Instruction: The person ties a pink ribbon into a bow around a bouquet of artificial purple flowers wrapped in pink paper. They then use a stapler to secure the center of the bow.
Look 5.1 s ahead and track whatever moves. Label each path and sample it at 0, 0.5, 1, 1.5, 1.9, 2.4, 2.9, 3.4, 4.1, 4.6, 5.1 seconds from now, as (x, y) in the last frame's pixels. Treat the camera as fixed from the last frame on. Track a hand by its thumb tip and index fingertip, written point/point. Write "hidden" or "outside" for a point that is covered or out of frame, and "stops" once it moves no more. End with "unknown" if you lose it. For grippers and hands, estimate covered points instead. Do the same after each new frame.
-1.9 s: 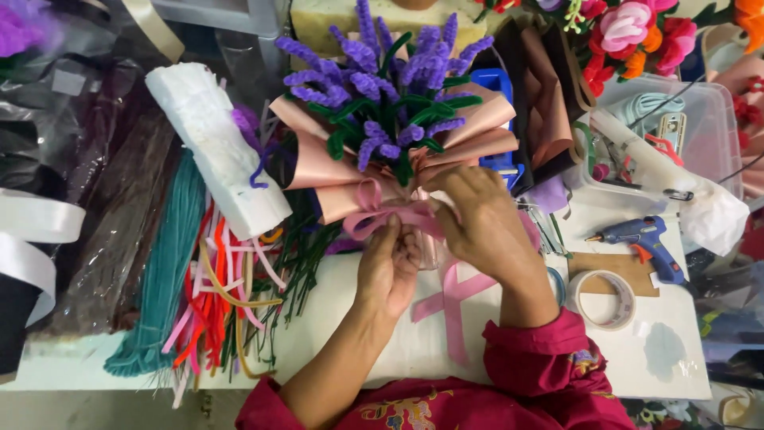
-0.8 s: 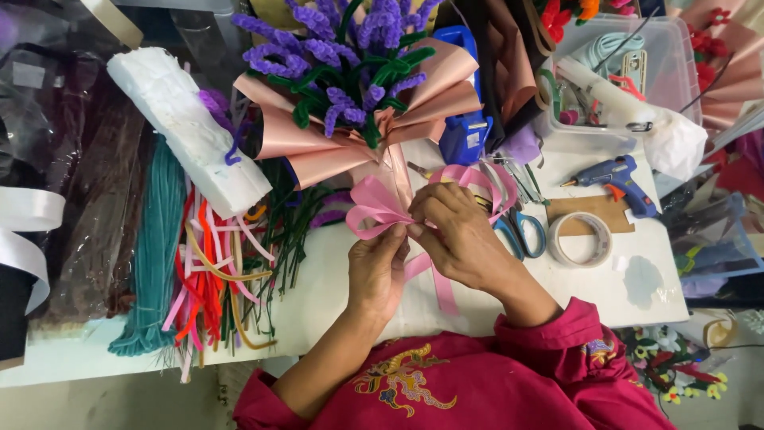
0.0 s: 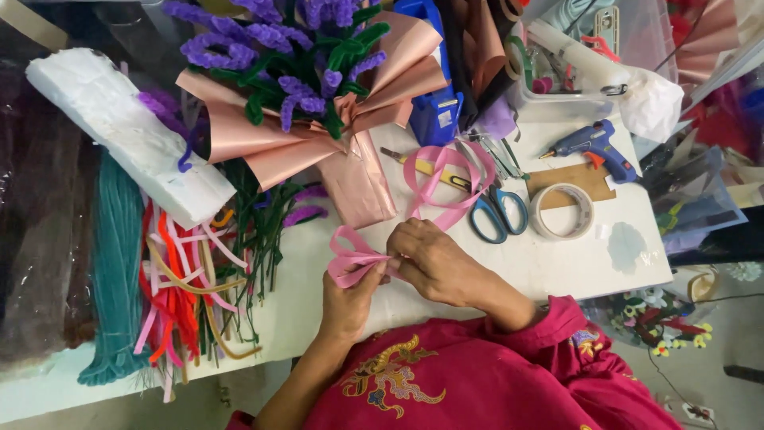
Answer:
pink ribbon bow: (380, 258) (366, 254) (362, 251) (368, 252) (371, 252) (363, 260) (369, 283) (381, 285) (372, 267) (366, 275) (356, 280)
small metal stapler: (503, 156) (503, 156) (514, 159) (527, 163) (487, 188) (439, 225) (447, 247) (408, 262) (408, 267) (403, 271) (392, 272)
left hand: (389, 263)/(386, 264) (366, 257)/(365, 258) (364, 256)/(362, 255) (368, 256)/(370, 257) (373, 257)/(372, 260) (366, 263)/(364, 260) (370, 284)/(370, 275) (386, 293)/(384, 289) (379, 273)/(369, 271) (377, 270)/(369, 270) (372, 271)/(363, 268)
right hand: (386, 263)/(395, 264) (457, 212)/(454, 197) (489, 169)/(503, 153) (541, 174)/(530, 164) (488, 184)/(470, 172) (443, 225)/(445, 209) (462, 253)/(458, 243) (428, 263)/(414, 255) (420, 275)/(406, 261) (414, 281)/(401, 257) (398, 283)/(388, 255)

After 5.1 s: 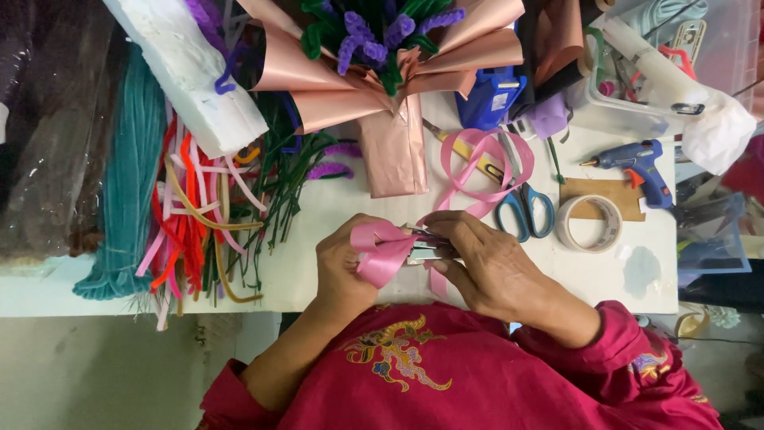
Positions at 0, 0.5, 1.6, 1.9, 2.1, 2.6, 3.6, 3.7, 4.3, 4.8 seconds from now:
pink ribbon bow: (392, 248) (384, 243) (384, 238) (385, 236) (389, 227) (395, 222) (397, 215) (397, 215) (408, 242) (412, 242)
small metal stapler: (429, 247) (425, 246) (422, 241) (423, 239) (424, 236) (427, 237) (428, 234) (429, 234) (462, 216) (454, 227)
left hand: (410, 242)/(402, 237) (406, 241)/(399, 233) (410, 235)/(404, 227) (410, 233)/(406, 225) (397, 234)/(393, 225) (416, 244)/(406, 228) (394, 210)/(400, 218) (404, 213)/(406, 218) (404, 245)/(421, 240) (415, 250)/(411, 236)
right hand: (433, 260)/(427, 229) (433, 262)/(429, 232) (430, 256)/(429, 232) (432, 252)/(429, 231) (432, 247)/(430, 228) (431, 248)/(426, 232) (429, 252)/(427, 228) (428, 250)/(426, 229) (478, 231)/(454, 224) (473, 253)/(451, 237)

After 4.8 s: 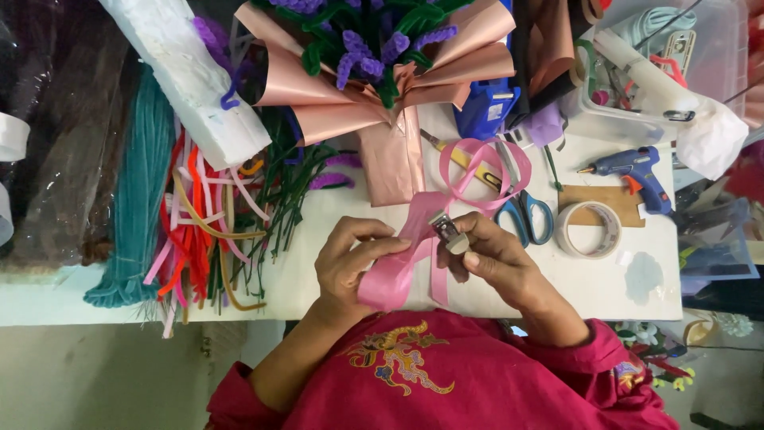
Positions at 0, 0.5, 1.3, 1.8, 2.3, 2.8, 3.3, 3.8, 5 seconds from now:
pink ribbon bow: (408, 247) (398, 258) (397, 264) (402, 267) (404, 274) (405, 273) (403, 280) (398, 280) (399, 264)
small metal stapler: (450, 233) (444, 255) (437, 261) (434, 261) (434, 264) (433, 266) (430, 271) (432, 275) (432, 262)
left hand: (411, 256)/(407, 242) (411, 260)/(405, 249) (423, 275)/(408, 251) (421, 281)/(410, 256) (415, 277)/(410, 265) (420, 280)/(411, 263) (422, 295)/(411, 265) (368, 315)/(402, 267) (416, 285)/(411, 249)
right hand: (469, 258)/(448, 243) (454, 272)/(443, 233) (445, 280)/(431, 236) (442, 271)/(428, 234) (458, 264)/(441, 240) (450, 273)/(440, 248) (440, 283)/(442, 255) (445, 286)/(442, 254) (440, 271)/(436, 254)

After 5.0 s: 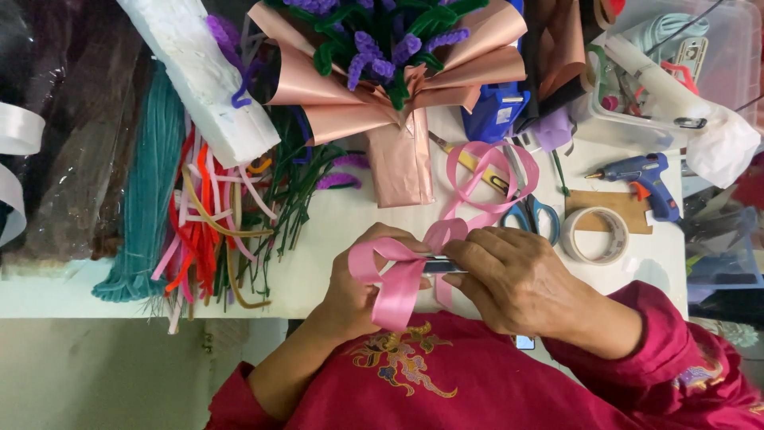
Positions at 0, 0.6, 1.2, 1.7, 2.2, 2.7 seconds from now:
pink ribbon bow: (406, 265) (393, 223) (394, 234) (381, 232) (366, 230) (349, 207)
small metal stapler: (439, 264) (444, 247) (559, 179) (539, 152) (552, 151) (550, 147)
left hand: (423, 286)/(418, 250) (379, 225)/(392, 241) (393, 221)/(395, 221) (375, 217)/(382, 210) (357, 211)/(348, 192) (355, 230)/(343, 202)
right hand: (448, 273)/(443, 256) (448, 264)/(450, 241) (551, 191)/(568, 188) (540, 166)/(559, 159) (548, 167)/(565, 167) (532, 175)/(539, 155)

